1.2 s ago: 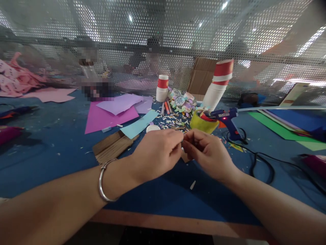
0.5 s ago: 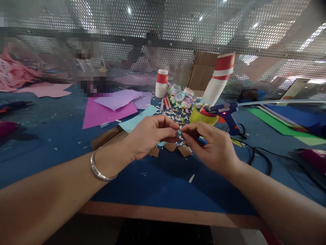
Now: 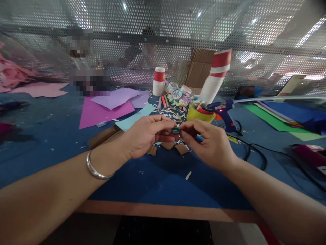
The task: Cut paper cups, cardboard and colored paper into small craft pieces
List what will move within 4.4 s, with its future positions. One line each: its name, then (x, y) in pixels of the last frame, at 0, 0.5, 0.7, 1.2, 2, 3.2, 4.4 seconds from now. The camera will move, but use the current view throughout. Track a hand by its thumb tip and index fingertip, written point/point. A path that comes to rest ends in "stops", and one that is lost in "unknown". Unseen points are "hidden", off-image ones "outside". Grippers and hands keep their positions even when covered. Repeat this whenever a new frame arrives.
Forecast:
left hand: (176, 124)/(173, 127) (174, 128)/(175, 127) (178, 126)/(175, 127) (181, 125)/(177, 128) (176, 131)/(175, 128) (180, 134)/(179, 125) (177, 130)/(173, 126)

